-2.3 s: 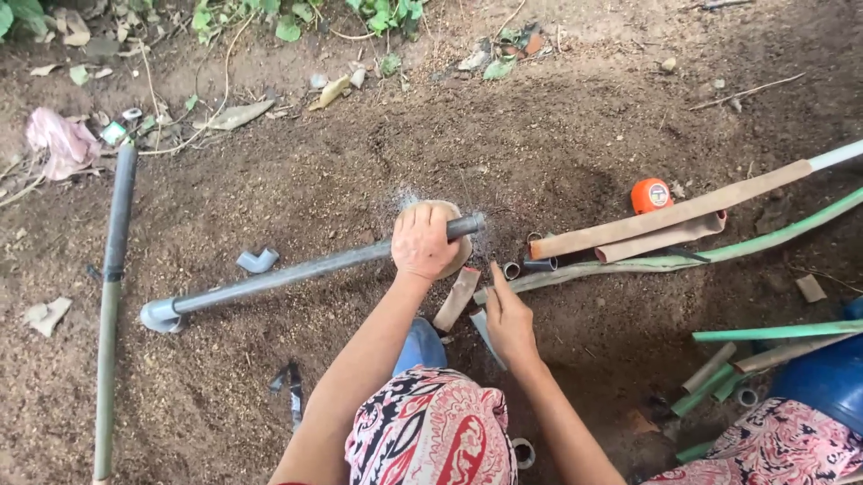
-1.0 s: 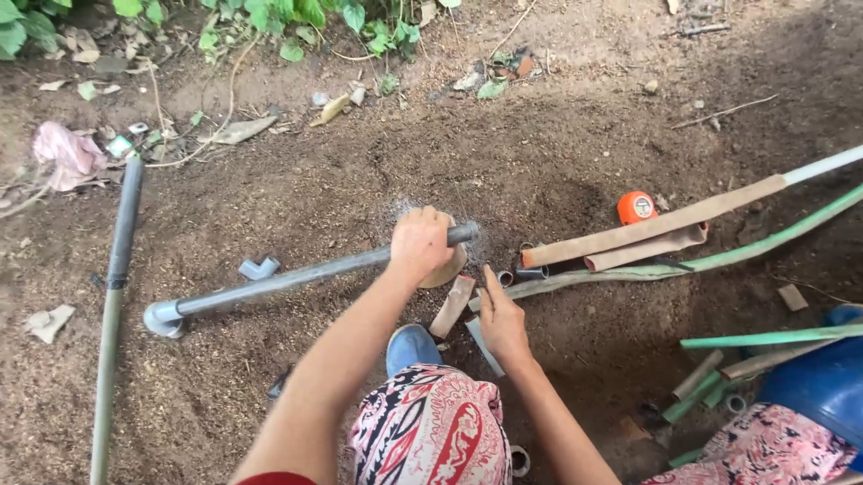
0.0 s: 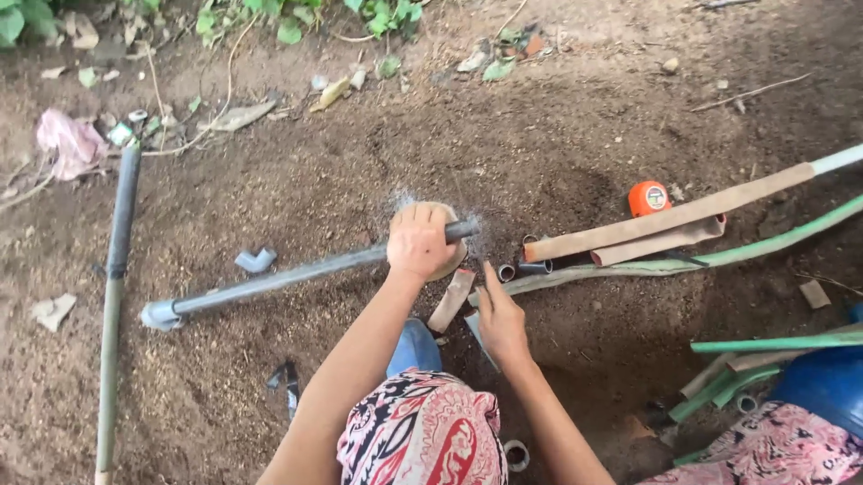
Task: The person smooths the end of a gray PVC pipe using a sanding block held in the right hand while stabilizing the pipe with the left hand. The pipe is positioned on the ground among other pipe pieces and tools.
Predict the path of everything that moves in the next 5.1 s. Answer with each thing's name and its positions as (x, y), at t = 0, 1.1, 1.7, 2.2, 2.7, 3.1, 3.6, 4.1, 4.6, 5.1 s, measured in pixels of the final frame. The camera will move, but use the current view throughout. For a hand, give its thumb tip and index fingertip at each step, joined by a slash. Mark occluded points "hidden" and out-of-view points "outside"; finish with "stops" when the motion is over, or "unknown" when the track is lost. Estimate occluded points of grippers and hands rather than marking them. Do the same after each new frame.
thin hacksaw blade: (479, 242) (491, 276) (484, 255) (482, 246) (482, 246) (484, 252) (482, 245) (480, 244) (482, 246) (481, 256)
right hand: (482, 295)/(486, 262) (494, 336)/(501, 303) (491, 309)/(492, 276) (489, 298)/(491, 266) (489, 298)/(492, 265) (491, 302)/(493, 270) (487, 298)/(490, 264) (486, 295)/(488, 263) (487, 298)/(489, 265) (488, 306)/(491, 275)

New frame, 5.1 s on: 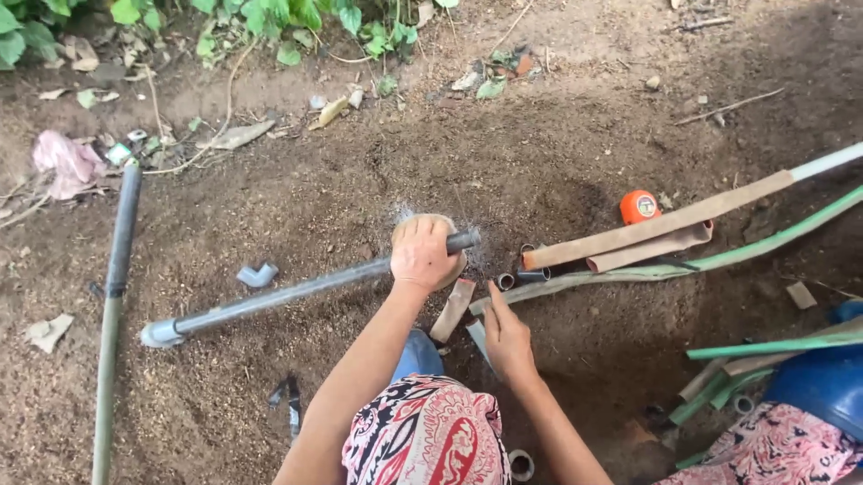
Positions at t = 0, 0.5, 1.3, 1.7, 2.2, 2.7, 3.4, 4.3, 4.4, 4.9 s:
thin hacksaw blade: (481, 261) (483, 262) (484, 253) (487, 262) (485, 258) (483, 249) (490, 281) (491, 282) (487, 267) (482, 255)
right hand: (490, 311)/(491, 280) (493, 318)/(493, 287) (495, 306)/(493, 273) (493, 317)/(496, 286) (490, 311)/(493, 281) (491, 301)/(490, 269) (498, 338)/(500, 304) (499, 338)/(501, 306) (495, 319)/(496, 289) (490, 306)/(492, 274)

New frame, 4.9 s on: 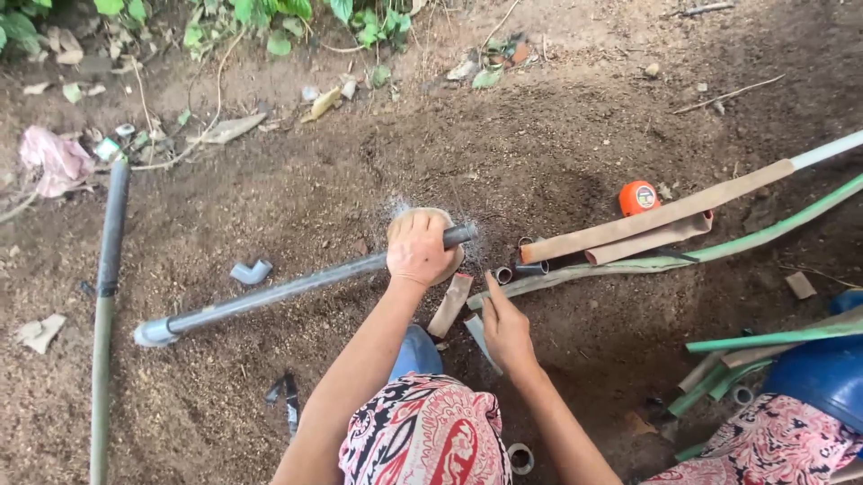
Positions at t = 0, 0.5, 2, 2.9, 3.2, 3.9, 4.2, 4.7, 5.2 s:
thin hacksaw blade: (479, 253) (479, 245) (478, 253) (479, 253) (485, 266) (485, 271) (480, 247) stops
right hand: (486, 305)/(488, 272) (486, 293)/(487, 260) (488, 304)/(487, 272) (489, 304)/(490, 271) (494, 318)/(493, 286) (492, 326)/(493, 294) (490, 297)/(489, 265) (486, 301)/(486, 269) (488, 305)/(488, 271)

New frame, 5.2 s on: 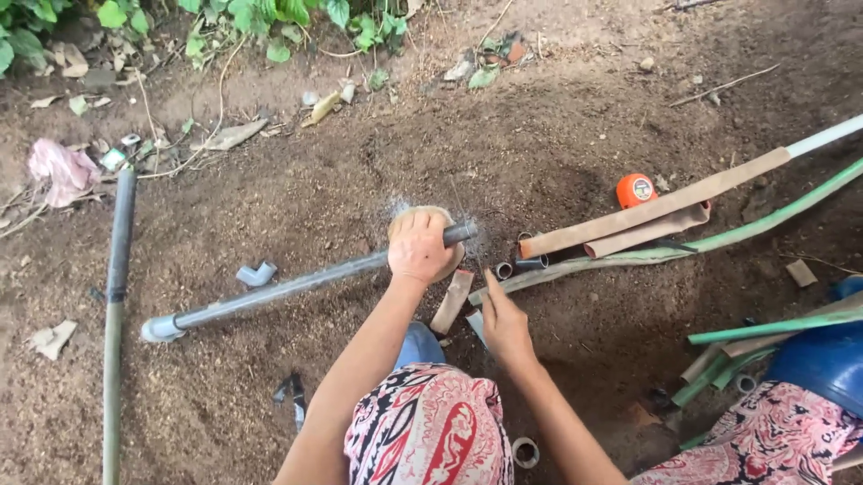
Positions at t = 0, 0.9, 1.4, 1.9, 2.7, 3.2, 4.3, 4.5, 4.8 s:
thin hacksaw blade: (479, 252) (478, 251) (478, 257) (477, 249) (479, 252) (486, 276) (486, 269) (487, 279) (485, 267)
right hand: (487, 303)/(487, 269) (486, 303)/(484, 271) (488, 310)/(488, 277) (486, 299)/(486, 267) (488, 302)/(488, 272) (496, 333)/(498, 302) (495, 322)/(496, 289) (498, 338)/(497, 304) (490, 320)/(491, 285)

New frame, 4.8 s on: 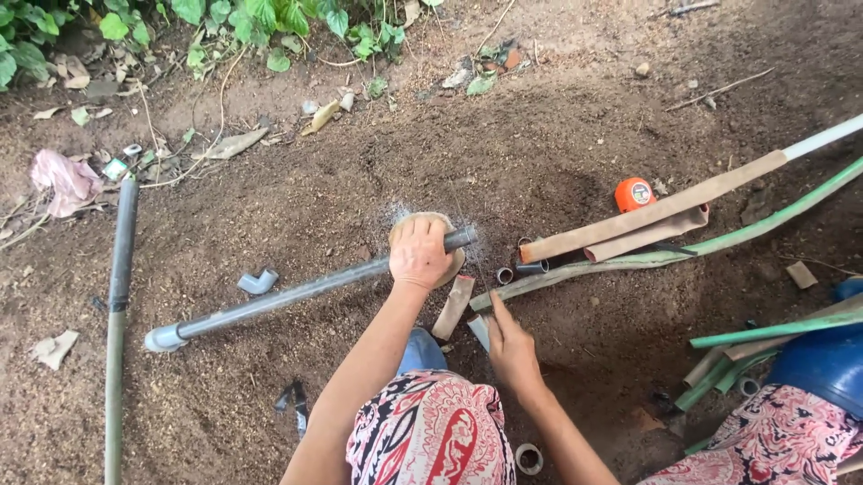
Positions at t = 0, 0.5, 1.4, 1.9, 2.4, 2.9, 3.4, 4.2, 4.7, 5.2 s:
left hand: (452, 247)/(437, 233) (451, 243)/(443, 225) (460, 235)/(446, 230) (449, 241)/(433, 239) (448, 245)/(434, 216) stops
right hand: (488, 325)/(489, 290) (493, 337)/(497, 306) (506, 341)/(509, 307) (500, 341)/(504, 309) (506, 336)/(508, 303) (507, 338)/(508, 307) (509, 337)/(509, 304) (507, 344)/(509, 315) (505, 330)/(506, 300) (500, 322)/(501, 290)

